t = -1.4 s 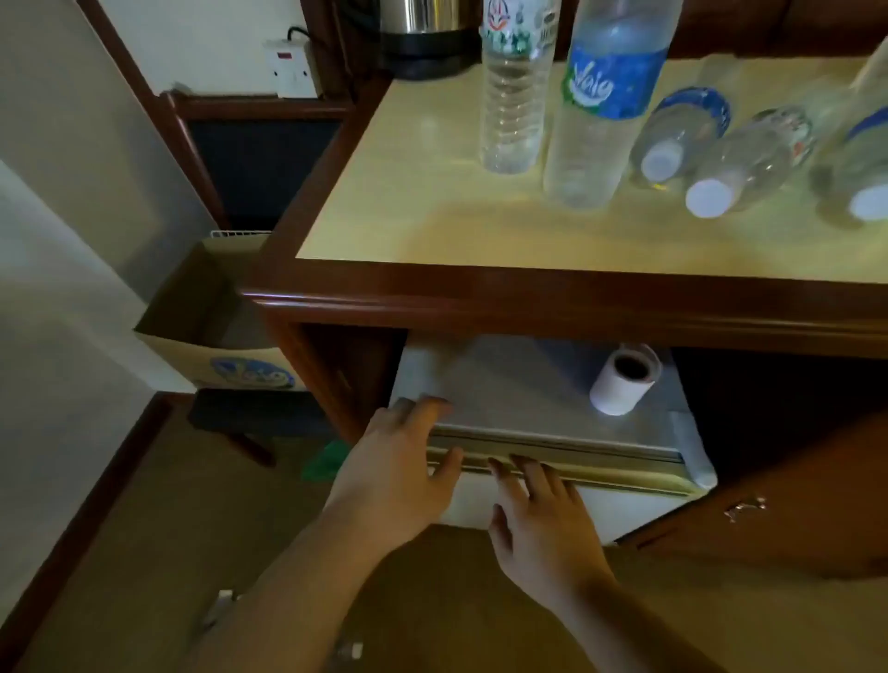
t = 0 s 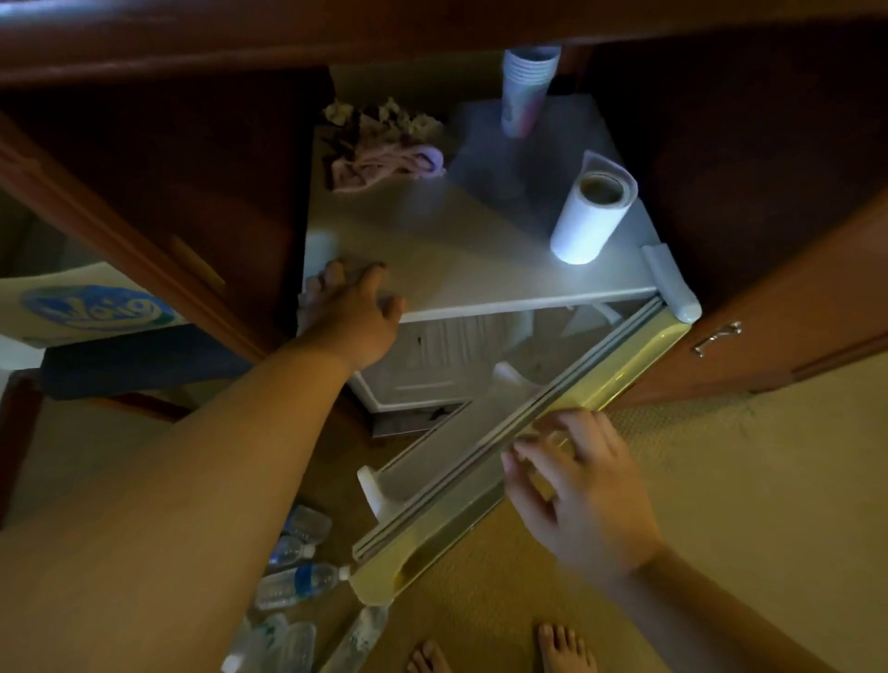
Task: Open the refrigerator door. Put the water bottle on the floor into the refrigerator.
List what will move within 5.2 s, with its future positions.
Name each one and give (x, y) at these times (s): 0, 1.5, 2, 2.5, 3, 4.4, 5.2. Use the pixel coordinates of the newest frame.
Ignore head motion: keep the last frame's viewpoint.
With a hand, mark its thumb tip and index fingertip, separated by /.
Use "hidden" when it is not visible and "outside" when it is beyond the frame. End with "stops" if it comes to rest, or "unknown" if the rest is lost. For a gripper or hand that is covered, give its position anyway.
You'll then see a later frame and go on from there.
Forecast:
mini fridge door: (506, 451) (805, 521) (822, 502) (822, 496) (568, 401) stops
left hand: (396, 297)/(377, 265) (494, 342)/(470, 286) (492, 348)/(471, 285) (491, 356)/(471, 286) (476, 457)/(443, 396) (361, 663)/(346, 638) (387, 608)/(379, 589)
right hand: (512, 457)/(522, 441) (727, 463)/(802, 407) (728, 467)/(809, 393) (723, 474)/(808, 388) (642, 501)/(695, 414) (347, 620)/(329, 590) (334, 592)/(334, 570)

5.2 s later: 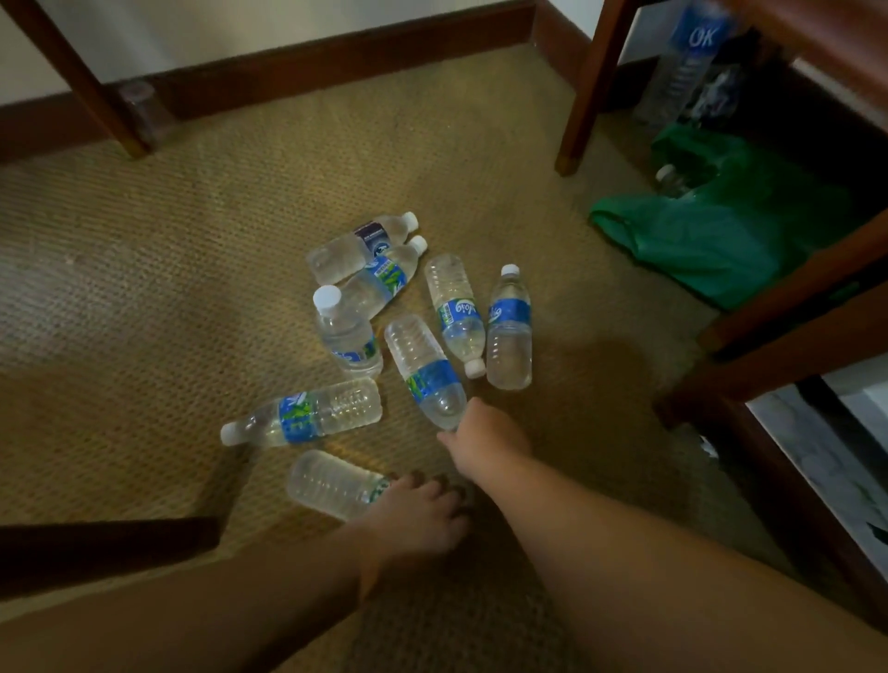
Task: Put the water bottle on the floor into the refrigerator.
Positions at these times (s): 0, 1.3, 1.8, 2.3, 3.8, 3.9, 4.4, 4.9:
water bottle with blue-green label: (427, 372) hidden outside outside outside outside outside outside
right hand: (437, 431)/(463, 419) outside outside outside outside outside outside outside

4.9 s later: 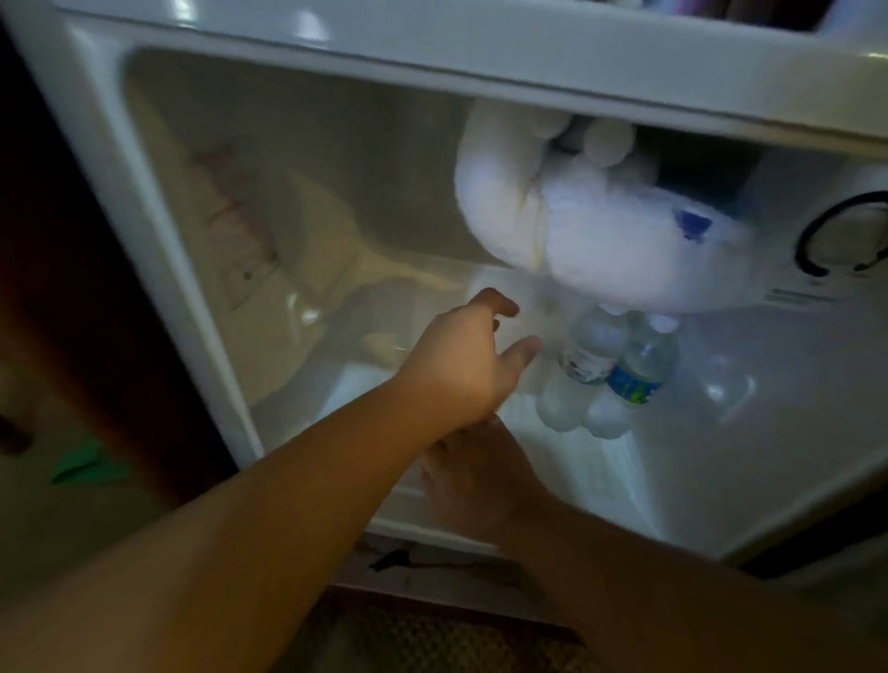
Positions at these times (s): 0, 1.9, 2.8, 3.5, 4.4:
water bottle with blue-green label: hidden outside (163, 576) (411, 386) (471, 355)
water bottle with blue-green label: hidden outside (350, 515) (511, 371) (526, 362)
left hand: (543, 342)/(518, 308) outside (151, 499)/(177, 441) (419, 319)/(420, 285) (483, 293)/(478, 268)
right hand: (429, 467)/(426, 446) outside (367, 461)/(393, 436) (517, 310)/(531, 316) (527, 336)/(569, 293)

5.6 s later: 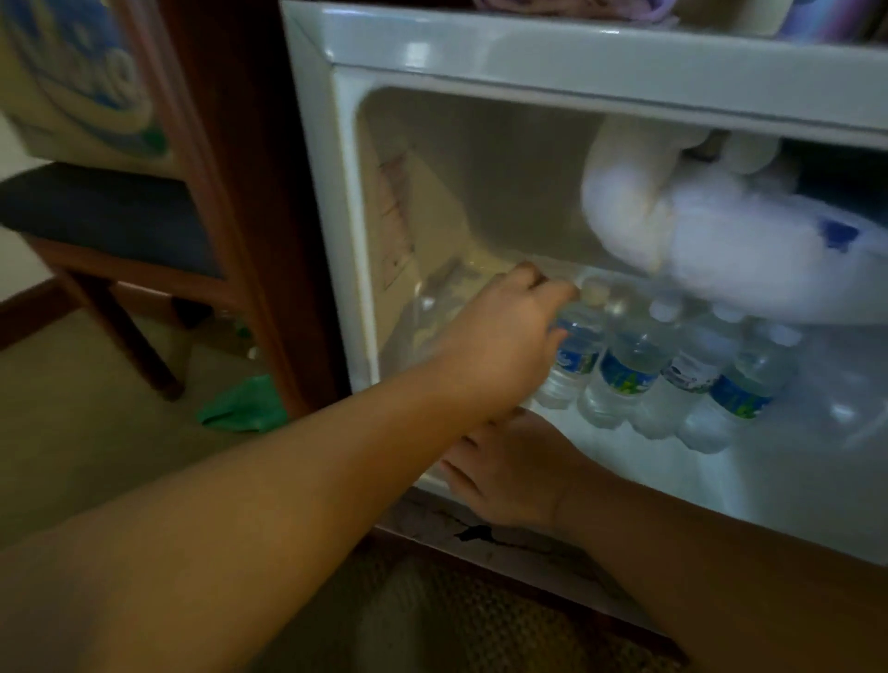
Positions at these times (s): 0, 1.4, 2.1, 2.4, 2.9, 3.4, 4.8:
water bottle with blue-green label: hidden outside outside outside (94, 635) (278, 544) (478, 345)
water bottle with blue-green label: hidden outside (40, 670) outside outside (399, 476) (519, 340)
left hand: (559, 328)/(570, 289) outside outside outside (85, 609)/(58, 602) (260, 512)/(245, 499) (479, 298)/(481, 280)
right hand: (445, 455)/(459, 457) outside/(74, 639) outside/(106, 611) (46, 663)/(66, 629) (67, 651)/(71, 625) (425, 434)/(419, 405) (529, 279)/(528, 258)

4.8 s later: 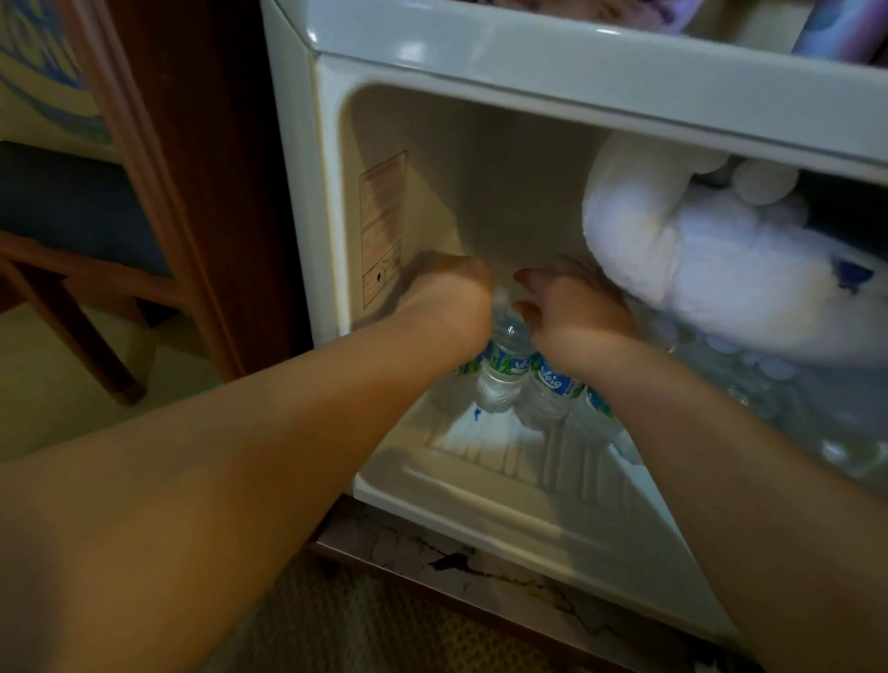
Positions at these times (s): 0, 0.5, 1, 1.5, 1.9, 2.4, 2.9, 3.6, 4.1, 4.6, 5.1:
water bottle with blue-green label: (462, 364) (464, 347) (459, 334) stops
water bottle with dark blue label: outside outside outside outside outside outside outside (173, 590) (432, 503) (586, 452) (617, 437)
water bottle with blue-green label: (35, 653) (35, 653) (35, 653) (35, 653) (171, 517) (196, 648) outside (218, 646) (579, 488) (738, 479) (742, 476)
left hand: (465, 316)/(467, 296) (473, 305)/(476, 267) (351, 527)/(373, 494) outside outside outside outside (135, 653)/(100, 566) (471, 568)/(439, 441) (642, 505)/(595, 420) (661, 481)/(622, 413)
right hand: (518, 297)/(518, 275) (512, 303)/(517, 267) (416, 423)/(403, 418) (128, 608)/(115, 598) (172, 554)/(171, 493) outside/(167, 551) (116, 670)/(145, 615) (198, 615)/(194, 563) (569, 455)/(593, 445) (756, 417)/(776, 431) (786, 432)/(796, 427)

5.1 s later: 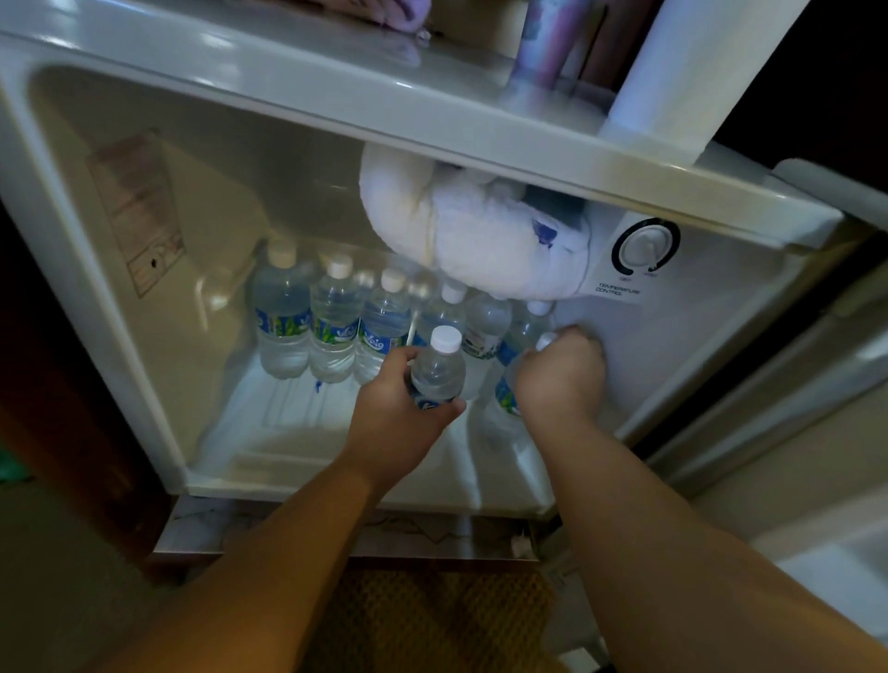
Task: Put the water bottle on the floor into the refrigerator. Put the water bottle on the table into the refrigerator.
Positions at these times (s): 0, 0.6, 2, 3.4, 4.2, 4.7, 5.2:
water bottle with dark blue label: (436, 382) (480, 369) (492, 362) (492, 362) (492, 362) (492, 362) hidden
water bottle with blue-green label: (515, 391) (520, 384) (541, 368) stops
tall ribbed bottle with white-green label: hidden hidden hidden hidden hidden (56, 456) (281, 444)
tall water bottle with blue label: hidden hidden hidden hidden hidden (456, 499) (425, 390)
left hand: (461, 408)/(429, 360) (503, 396)/(476, 350) unknown
right hand: (540, 353)/(547, 348) (547, 352)/(554, 326) unknown

